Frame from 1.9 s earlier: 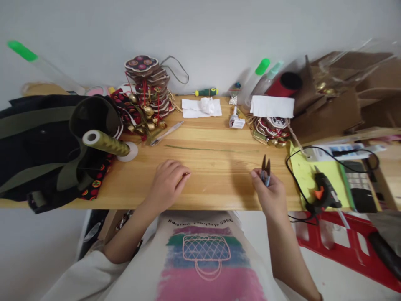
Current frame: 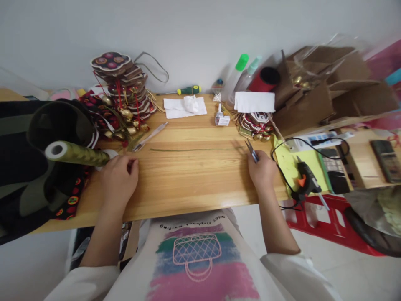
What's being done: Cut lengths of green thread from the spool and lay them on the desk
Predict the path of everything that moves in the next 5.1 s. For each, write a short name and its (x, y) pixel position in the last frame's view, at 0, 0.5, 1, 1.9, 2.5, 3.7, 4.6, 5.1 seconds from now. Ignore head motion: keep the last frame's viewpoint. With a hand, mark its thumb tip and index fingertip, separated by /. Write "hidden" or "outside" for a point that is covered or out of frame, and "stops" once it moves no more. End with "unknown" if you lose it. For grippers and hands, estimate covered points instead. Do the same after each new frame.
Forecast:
blue-handled thread snips: (253, 151) (254, 149) (262, 151) (241, 161) (198, 168) (156, 175) stops
right hand: (250, 154)/(251, 154) (248, 152)/(249, 155) (255, 152)/(251, 154) (246, 164)/(244, 155) (198, 176)/(198, 178) (151, 161)/(151, 180) (148, 158)/(149, 176) (150, 163)/(148, 178)

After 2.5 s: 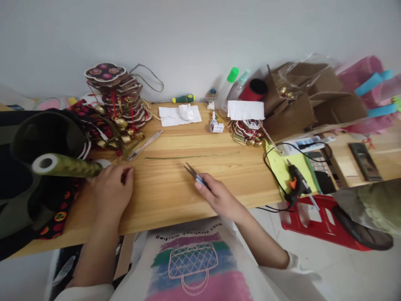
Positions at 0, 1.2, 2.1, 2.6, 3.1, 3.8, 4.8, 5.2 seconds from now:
blue-handled thread snips: (196, 176) (153, 184) (150, 184) (151, 185) (150, 185) (150, 185) (151, 190) (160, 188)
left hand: (131, 170)/(131, 170) (130, 171)/(133, 173) (130, 173)/(134, 174) (130, 173)/(133, 175) (130, 173)/(134, 175) (130, 173)/(133, 175) (142, 173)/(147, 165) (149, 171)/(150, 178)
right hand: (196, 184)/(196, 185) (147, 170)/(148, 189) (144, 167)/(146, 185) (147, 172)/(145, 187) (148, 173)/(144, 188) (147, 174)/(145, 188) (146, 178)/(148, 195) (157, 177)/(158, 194)

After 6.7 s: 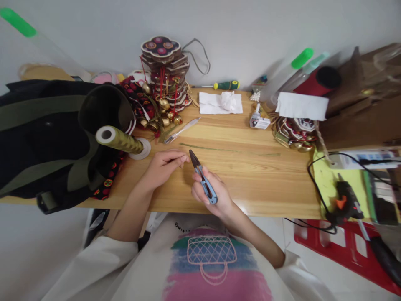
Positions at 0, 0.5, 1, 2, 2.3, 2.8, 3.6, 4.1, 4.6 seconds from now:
blue-handled thread snips: (202, 177) (214, 168) (212, 153) (262, 157) (296, 162) (298, 160) (296, 158) (296, 157) (293, 155)
thin green thread strand: (187, 157) (189, 161) (192, 164) (214, 162) (228, 162) (230, 155) (232, 153) stops
left hand: (188, 159)/(189, 162) (186, 159)/(188, 165) (190, 169)/(190, 175) (180, 165)/(179, 169) (176, 160)/(174, 163) (171, 152)/(171, 155) (182, 164)/(179, 153) (182, 162)/(178, 149) (182, 161)/(177, 150)
right hand: (204, 166)/(198, 181) (219, 160)/(207, 174) (196, 161)/(196, 161) (248, 157)/(250, 164) (280, 163)/(280, 168) (284, 160)/(287, 167) (283, 160)/(285, 164) (284, 157)/(285, 163) (283, 157)/(282, 160)

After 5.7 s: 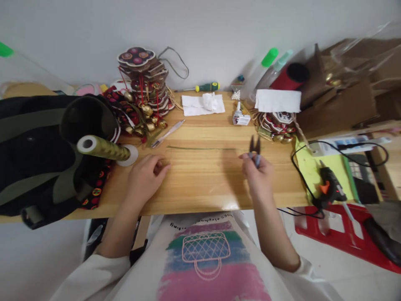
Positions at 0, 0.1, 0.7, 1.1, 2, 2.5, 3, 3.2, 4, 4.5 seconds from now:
blue-handled thread snips: (254, 153) (229, 158) (193, 162) (181, 155) (176, 158) (214, 169) (259, 161) (260, 160) (190, 160) (158, 182)
left hand: (167, 165)/(164, 159) (167, 163)/(165, 162) (164, 159)/(164, 161) (159, 156)/(158, 158) (152, 153)/(153, 156) (165, 165)/(165, 163) (168, 166)/(166, 160) (169, 165)/(167, 160) (156, 165)/(158, 159) (142, 163)/(144, 160)
right hand: (244, 156)/(242, 160) (221, 162)/(221, 168) (185, 168)/(192, 176) (169, 159)/(178, 162) (169, 157)/(163, 160) (207, 174)/(203, 175) (263, 167)/(266, 154) (263, 166)/(266, 153) (180, 167)/(175, 170) (137, 195)/(150, 195)

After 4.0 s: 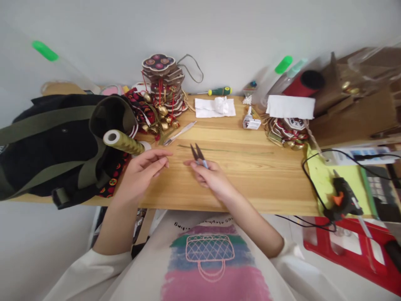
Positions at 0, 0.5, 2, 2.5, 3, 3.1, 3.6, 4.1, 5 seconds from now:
blue-handled thread snips: (200, 159) (169, 177) hidden hidden (308, 189) (275, 174) (251, 167) (252, 162) (234, 164)
left hand: (169, 161)/(170, 156) (157, 158)/(159, 155) unknown
right hand: (190, 165)/(185, 167) (150, 186)/(161, 189) unknown

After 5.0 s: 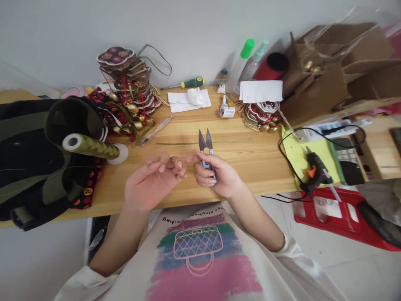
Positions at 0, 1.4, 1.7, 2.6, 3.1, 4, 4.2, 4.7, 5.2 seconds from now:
blue-handled thread snips: (207, 153) (300, 155) (272, 143) (262, 142) (266, 141) (249, 154) (247, 154) (211, 169) (174, 176)
left hand: (161, 163)/(155, 176) (130, 171)/(131, 173) (146, 155)/(145, 158) (142, 153)/(144, 156) stops
right hand: (194, 153)/(190, 165) (275, 159)/(278, 164) (261, 146)/(263, 151) (255, 145)/(256, 147) (259, 143)/(259, 147) (250, 159)/(249, 147) (250, 158)/(250, 147) (209, 173)/(209, 173) (166, 163)/(170, 179)

